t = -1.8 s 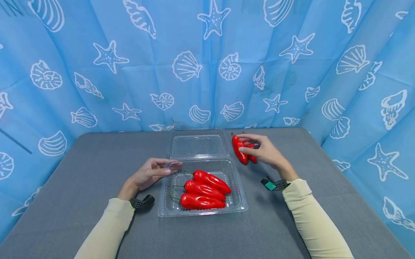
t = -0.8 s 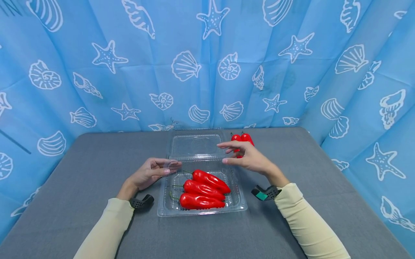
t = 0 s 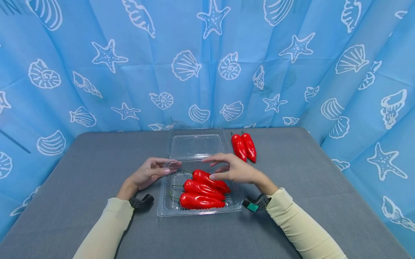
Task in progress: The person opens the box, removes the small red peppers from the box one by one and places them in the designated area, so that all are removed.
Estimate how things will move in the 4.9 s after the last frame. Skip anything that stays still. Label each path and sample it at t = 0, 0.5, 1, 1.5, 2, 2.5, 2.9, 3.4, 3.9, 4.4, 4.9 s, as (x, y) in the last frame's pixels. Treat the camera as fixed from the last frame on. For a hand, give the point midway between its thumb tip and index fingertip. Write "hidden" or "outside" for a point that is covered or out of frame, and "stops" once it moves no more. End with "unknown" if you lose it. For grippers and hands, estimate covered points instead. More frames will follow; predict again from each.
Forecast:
red pepper: (211, 181) (211, 181) (210, 179) (210, 180) (210, 181) (210, 178) (210, 174) (211, 170) (215, 166) (218, 161) (225, 154)
right hand: (211, 170) (207, 177) (207, 181) (208, 184) (209, 186) (210, 181) (210, 176) (212, 171) (215, 167) (219, 161) (226, 154)

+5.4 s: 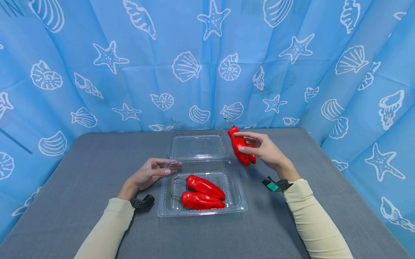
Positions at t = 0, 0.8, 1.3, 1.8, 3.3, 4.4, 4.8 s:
red pepper: (239, 143) (256, 140) (262, 142) (261, 145) stops
right hand: (240, 143) (259, 136) (264, 137) (262, 141) (262, 141) (253, 137) (242, 141)

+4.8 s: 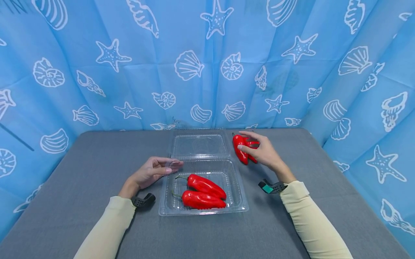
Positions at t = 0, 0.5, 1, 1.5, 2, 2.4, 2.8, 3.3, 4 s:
right hand: (244, 141) (232, 147) (223, 155) (214, 165) (207, 177) (206, 186) (205, 192) (206, 194) (208, 183)

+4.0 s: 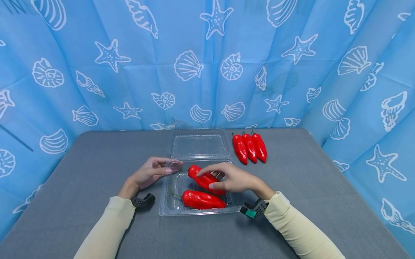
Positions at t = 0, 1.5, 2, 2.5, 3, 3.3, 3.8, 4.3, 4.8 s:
red pepper: (206, 181) (220, 156) (228, 151) (238, 144) (251, 139) (259, 137) (270, 140) (272, 145) (270, 147)
right hand: (208, 183) (221, 155) (229, 148) (239, 142) (253, 136) (261, 134) (272, 134) (274, 139) (273, 142)

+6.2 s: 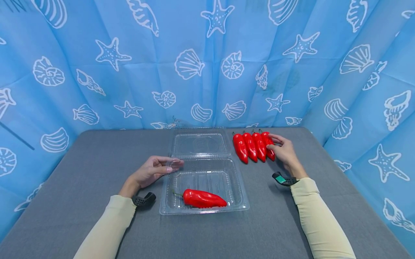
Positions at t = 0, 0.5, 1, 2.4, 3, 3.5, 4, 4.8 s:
right hand: (273, 140) (272, 134) (264, 133) (226, 156) (211, 174) (205, 189) (202, 196) (204, 197)

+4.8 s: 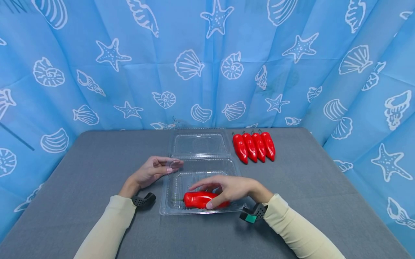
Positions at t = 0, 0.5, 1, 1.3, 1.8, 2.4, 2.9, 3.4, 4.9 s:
red pepper: (204, 200) (206, 189) (214, 174) (222, 165) (230, 157) (239, 149) (247, 144) (254, 140) (276, 136)
right hand: (203, 197) (206, 186) (216, 173) (223, 164) (231, 155) (241, 146) (249, 140) (256, 136) (279, 130)

